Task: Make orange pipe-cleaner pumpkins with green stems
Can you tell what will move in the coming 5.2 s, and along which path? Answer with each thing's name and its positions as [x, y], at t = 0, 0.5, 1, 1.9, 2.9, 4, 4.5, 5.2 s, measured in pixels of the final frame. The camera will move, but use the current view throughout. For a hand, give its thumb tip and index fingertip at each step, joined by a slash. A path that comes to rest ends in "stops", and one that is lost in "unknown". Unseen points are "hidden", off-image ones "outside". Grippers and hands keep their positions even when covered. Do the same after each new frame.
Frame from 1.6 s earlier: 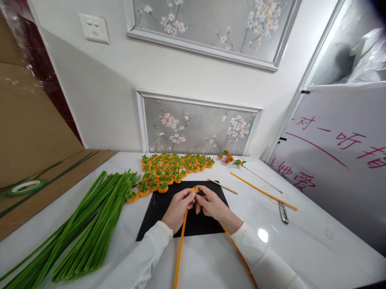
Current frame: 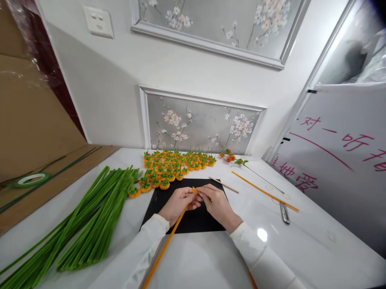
orange pipe cleaner: [168, 239] [166, 249] [168, 244] [195, 196] [166, 239] [195, 197] [197, 194] [165, 238]
orange pipe cleaner: [251, 277] [253, 284] [256, 280] [245, 259] [249, 260] [238, 242] [224, 238] [249, 258]
left hand: [201, 193]/[201, 197] [203, 198]/[203, 204] [206, 197]/[207, 201] [196, 196]/[197, 203] [203, 197]/[200, 205] [198, 197]/[199, 207] [196, 195]/[200, 199] [200, 194]/[200, 205]
right hand: [203, 192]/[195, 189] [200, 191]/[195, 195] [203, 192]/[202, 190] [203, 195]/[201, 200] [205, 194]/[202, 199] [203, 195]/[202, 200] [202, 189]/[203, 199] [208, 191]/[200, 196]

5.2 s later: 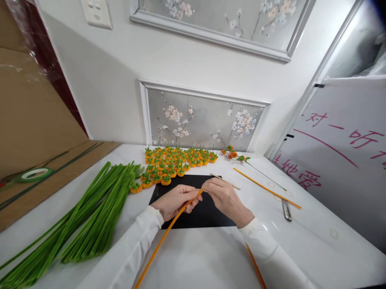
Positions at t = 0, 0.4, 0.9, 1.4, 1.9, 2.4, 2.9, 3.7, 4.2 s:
orange pipe cleaner: [166, 233] [148, 270] [145, 278] [146, 277] [165, 226] [206, 185] [197, 192] [247, 200] [202, 181]
orange pipe cleaner: [250, 254] [259, 276] [258, 276] [254, 269] [255, 262] [285, 267] [319, 266] [310, 252] [297, 247]
thin wooden stick: [227, 182] [227, 182] [227, 182] [227, 182] [227, 182] [227, 182] [227, 182] [218, 178] [195, 183]
left hand: [201, 190]/[201, 201] [200, 191]/[199, 198] [199, 187]/[196, 194] [198, 189]/[196, 194] [199, 192]/[199, 190] [185, 191]/[183, 193] [191, 190]/[194, 193] [190, 183]/[192, 183] [191, 182]/[189, 176]
right hand: [209, 188]/[201, 192] [207, 189]/[203, 194] [209, 186]/[204, 190] [205, 190]/[201, 193] [214, 183]/[208, 185] [239, 183]/[233, 183] [205, 190]/[201, 183] [224, 180]/[222, 179] [204, 184]/[200, 185]

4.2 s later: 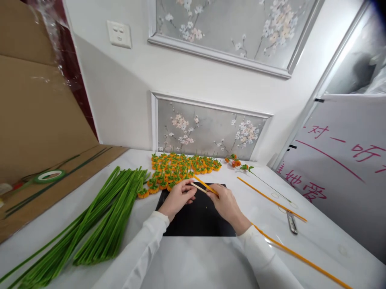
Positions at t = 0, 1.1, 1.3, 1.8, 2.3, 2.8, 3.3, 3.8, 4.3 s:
orange pipe cleaner: [208, 188] [204, 201] [208, 202] [207, 198] [210, 193] [205, 192] [202, 194] [210, 197] [204, 194]
orange pipe cleaner: [305, 259] [306, 252] [309, 255] [312, 241] [313, 241] [303, 236] [296, 231] [301, 224] [284, 222]
thin wooden stick: [202, 189] [201, 205] [200, 206] [217, 202] [223, 204] [209, 185] [213, 194] [217, 203] [210, 186]
left hand: [198, 188]/[196, 182] [199, 206]/[197, 212] [200, 192]/[199, 211] [208, 193]/[208, 209] [214, 201]/[202, 207] [204, 187]/[201, 194] [200, 192]/[202, 199] [207, 200]/[206, 207] [203, 188]/[204, 196]
right hand: [210, 191]/[206, 192] [207, 206]/[204, 207] [207, 207]/[205, 211] [212, 198]/[208, 202] [215, 190]/[210, 192] [205, 201]/[203, 201] [206, 197]/[206, 199] [216, 192]/[212, 193] [209, 207]/[209, 215]

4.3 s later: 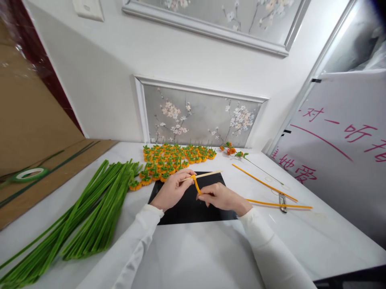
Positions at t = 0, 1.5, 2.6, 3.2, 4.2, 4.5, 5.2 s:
orange pipe cleaner: [196, 184] [200, 186] [203, 194] [195, 182] [202, 195] [200, 188] [192, 181]
orange pipe cleaner: [274, 205] [268, 198] [269, 196] [263, 197] [268, 199] [264, 198] [252, 195]
thin wooden stick: [201, 175] [207, 184] [212, 196] [203, 178] [213, 197] [210, 187] [198, 177]
left hand: [193, 178]/[196, 186] [198, 187]/[201, 193] [200, 195]/[201, 204] [193, 184]/[189, 195] [199, 197]/[200, 204] [196, 190]/[199, 197] [188, 182]/[189, 190]
right hand: [201, 196]/[202, 204] [206, 193]/[205, 200] [210, 183]/[210, 188] [204, 198]/[211, 206] [208, 183]/[211, 189] [206, 187]/[208, 195] [203, 193]/[205, 196]

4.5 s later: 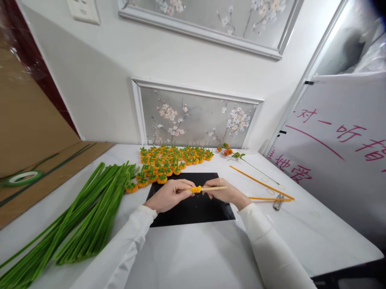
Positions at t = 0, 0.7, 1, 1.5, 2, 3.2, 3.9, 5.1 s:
orange pipe cleaner: [197, 189] [189, 182] [188, 178] [193, 180] [189, 184] [191, 181] [189, 179] [195, 194]
orange pipe cleaner: [259, 198] [248, 196] [247, 194] [250, 199] [248, 196] [246, 193] [244, 196] [249, 196]
thin wooden stick: [206, 189] [195, 179] [191, 176] [197, 178] [193, 180] [196, 175] [192, 175] [203, 194]
left hand: [193, 192]/[196, 199] [185, 184]/[186, 192] [185, 180]/[188, 186] [189, 184]/[194, 186] [191, 197]/[198, 180] [192, 180]/[186, 192] [192, 180]/[194, 176] [196, 195]/[198, 196]
right hand: [203, 188]/[205, 196] [200, 194]/[202, 197] [200, 187]/[199, 171] [210, 186]/[201, 175] [210, 189]/[196, 176] [211, 186]/[195, 173] [204, 185]/[197, 172] [206, 181]/[203, 181]

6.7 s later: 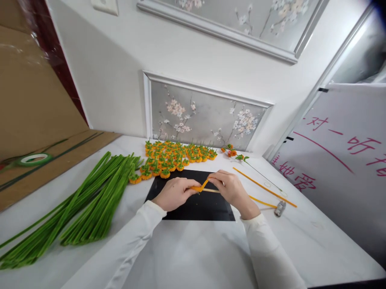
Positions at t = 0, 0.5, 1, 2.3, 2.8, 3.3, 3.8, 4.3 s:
orange pipe cleaner: [197, 189] [201, 192] [195, 181] [201, 188] [201, 194] [200, 182] [194, 180] [199, 188]
orange pipe cleaner: [255, 199] [267, 205] [261, 205] [256, 200] [267, 207] [268, 209] [265, 212] [260, 207]
thin wooden stick: [207, 189] [212, 195] [203, 179] [208, 188] [212, 197] [208, 181] [202, 178] [204, 187]
left hand: [199, 190]/[203, 189] [202, 196]/[211, 186] [196, 183]/[200, 178] [200, 189]/[204, 186] [205, 196]/[203, 198] [201, 184]/[205, 179] [195, 183]/[200, 178] [200, 189]/[202, 187]
right hand: [211, 179]/[207, 180] [211, 190]/[212, 199] [206, 200]/[207, 209] [210, 180]/[207, 185] [211, 180]/[215, 190] [209, 192]/[209, 203] [205, 198]/[211, 207] [207, 184]/[208, 187]

